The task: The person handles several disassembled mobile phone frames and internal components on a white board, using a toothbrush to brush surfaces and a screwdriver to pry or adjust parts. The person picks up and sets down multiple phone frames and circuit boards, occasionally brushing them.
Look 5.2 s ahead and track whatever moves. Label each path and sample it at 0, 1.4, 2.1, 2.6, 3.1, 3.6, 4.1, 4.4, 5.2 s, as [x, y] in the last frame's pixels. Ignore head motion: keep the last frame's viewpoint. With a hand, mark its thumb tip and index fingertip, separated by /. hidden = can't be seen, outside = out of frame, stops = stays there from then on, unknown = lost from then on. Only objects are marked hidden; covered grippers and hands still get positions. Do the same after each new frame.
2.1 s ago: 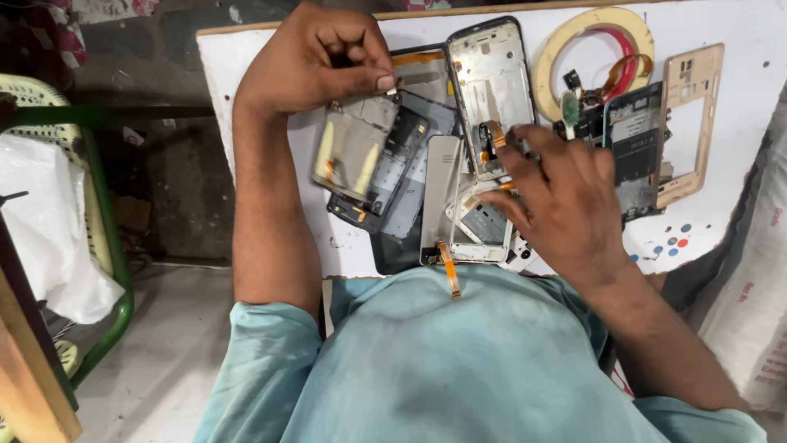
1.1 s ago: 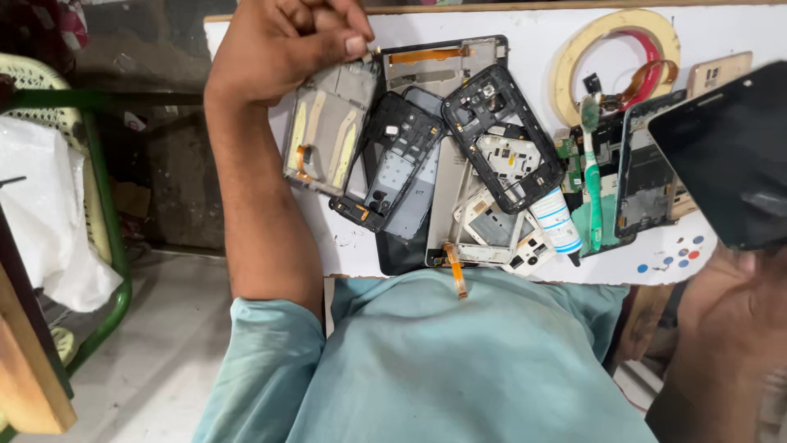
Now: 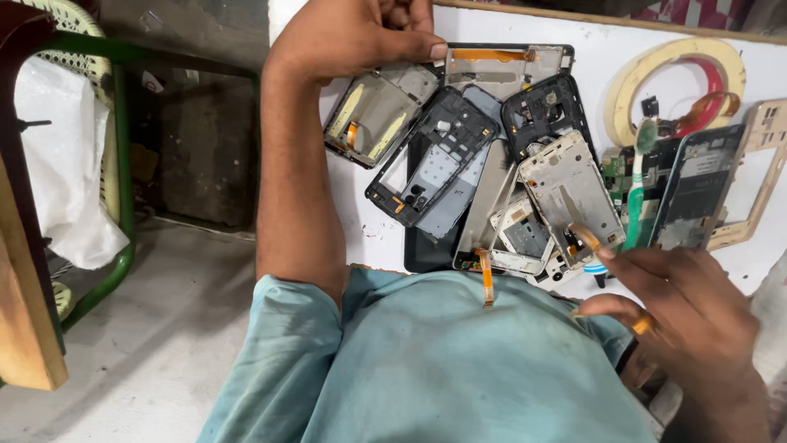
orange precision screwdriver: [637, 324] [742, 121] [576, 193] [576, 198] [575, 188] [574, 189] [574, 187] [574, 186] [600, 188]
left hand: [440, 56]/[421, 44] [430, 49]/[407, 44] [437, 50]/[420, 45] [444, 47]/[423, 42] [446, 43]/[426, 39] [445, 45]/[427, 38] [454, 38]/[435, 34] [451, 40]/[431, 35] [447, 42]/[427, 35]
right hand: [578, 297]/[600, 250] [725, 117]/[718, 89] [527, 222]/[590, 140] [536, 217]/[585, 157] [532, 210]/[587, 144] [533, 210]/[587, 148] [533, 204]/[593, 139] [533, 205]/[587, 147] [585, 197]/[594, 164]

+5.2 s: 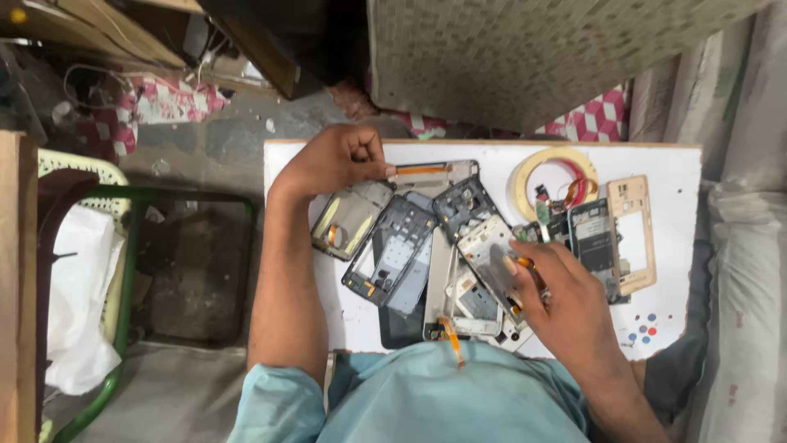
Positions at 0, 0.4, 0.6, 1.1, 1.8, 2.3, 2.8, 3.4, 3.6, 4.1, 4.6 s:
orange precision screwdriver: [525, 262] [539, 266] [541, 264] [540, 262] [610, 253] [587, 279] [443, 290] [391, 295] [422, 292] [475, 282] [481, 264]
black phone midframe with orange tab: [389, 250] [389, 250] [389, 250] [389, 250] [389, 250] [389, 250] [389, 250] [395, 250] [401, 247] [449, 223] [455, 211]
left hand: [394, 172]/[379, 168] [392, 174]/[377, 170] [395, 173]/[380, 168] [401, 169]/[386, 166] [401, 169]/[386, 166] [399, 171]/[386, 167] [399, 169]/[385, 165] [399, 166]/[401, 150] [407, 161]/[407, 147] [411, 159]/[388, 165] [410, 155]/[412, 135]
right hand: [516, 270]/[516, 245] [526, 267]/[524, 248] [527, 263]/[526, 246] [528, 263]/[526, 242] [598, 275]/[581, 244] [554, 277]/[543, 261] [415, 310]/[405, 279] [398, 314]/[377, 299] [403, 320]/[394, 302] [455, 301]/[446, 288] [469, 285]/[453, 271]

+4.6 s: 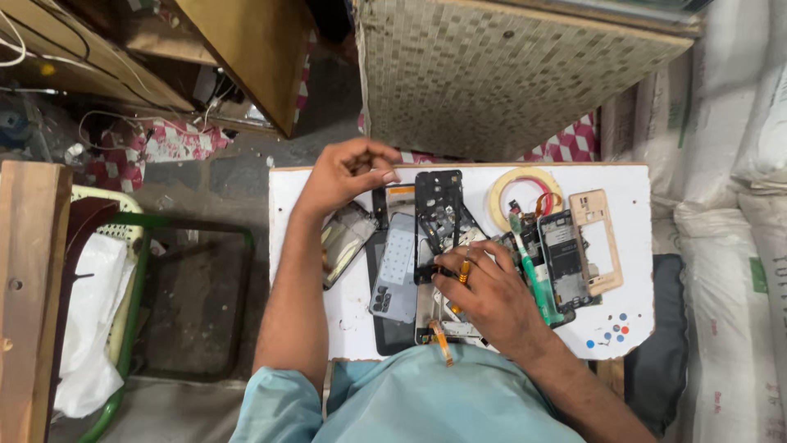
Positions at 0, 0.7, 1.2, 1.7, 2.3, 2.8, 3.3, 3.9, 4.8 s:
silver phone display assembly with ribbon cable: [502, 255] [502, 255] [502, 255] [502, 255] [502, 255] [502, 255] [471, 269] [470, 270] [471, 295]
orange precision screwdriver: [464, 273] [444, 275] [526, 296] [509, 303] [520, 296] [499, 261] [488, 258] [486, 258] [542, 257]
black phone midframe with orange tab: [439, 228] [411, 219] [330, 168] [355, 169] [361, 172] [352, 173] [363, 171] [366, 170] [379, 177]
left hand: [397, 180]/[399, 163] [391, 213]/[423, 134] [285, 138]/[310, 69] [312, 132]/[346, 90] [319, 140]/[374, 119] [312, 141]/[361, 107] [327, 140]/[380, 128] [331, 133]/[382, 127] [350, 157]/[383, 118]
right hand: [454, 293]/[439, 280] [428, 292]/[417, 279] [482, 317]/[491, 276] [479, 317]/[481, 283] [480, 316]/[485, 280] [478, 296]/[467, 259] [481, 296]/[460, 263] [486, 293]/[459, 257] [504, 288]/[501, 269]

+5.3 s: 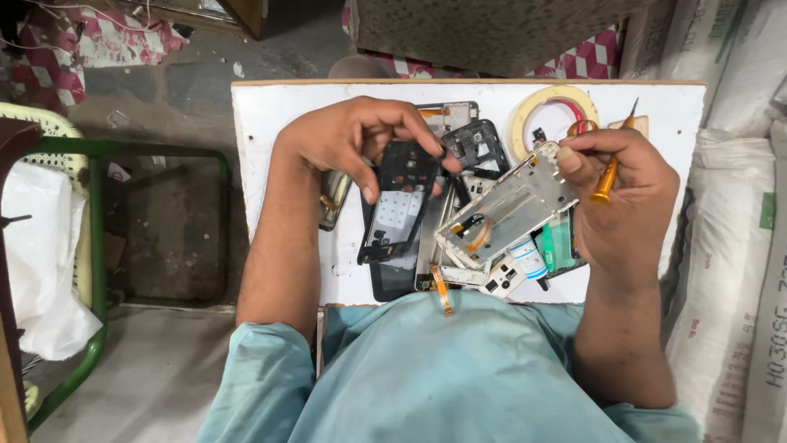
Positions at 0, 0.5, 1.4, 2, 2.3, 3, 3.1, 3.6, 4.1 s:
silver phone display assembly with ribbon cable: [507, 207] [494, 214] [467, 211] [458, 206] [488, 214] [538, 194] [541, 196] [526, 197] [526, 198]
orange precision screwdriver: [616, 154] [587, 176] [545, 153] [523, 141] [561, 154] [564, 244] [558, 239] [560, 227] [563, 225]
black phone midframe with orange tab: [398, 203] [403, 211] [398, 221] stops
left hand: [372, 206]/[430, 153] [386, 219]/[449, 170] [403, 185]/[460, 113] [429, 219]/[493, 122] [444, 230]/[515, 131] [482, 218]/[536, 132] [485, 219]/[539, 135] stops
right hand: [561, 157]/[572, 150] [539, 170]/[549, 160] [486, 171]/[493, 153] [471, 159]/[478, 142] [527, 152]/[522, 133] [550, 242]/[546, 218] [537, 235]/[542, 213] [537, 217]/[537, 204] [538, 217]/[537, 203]

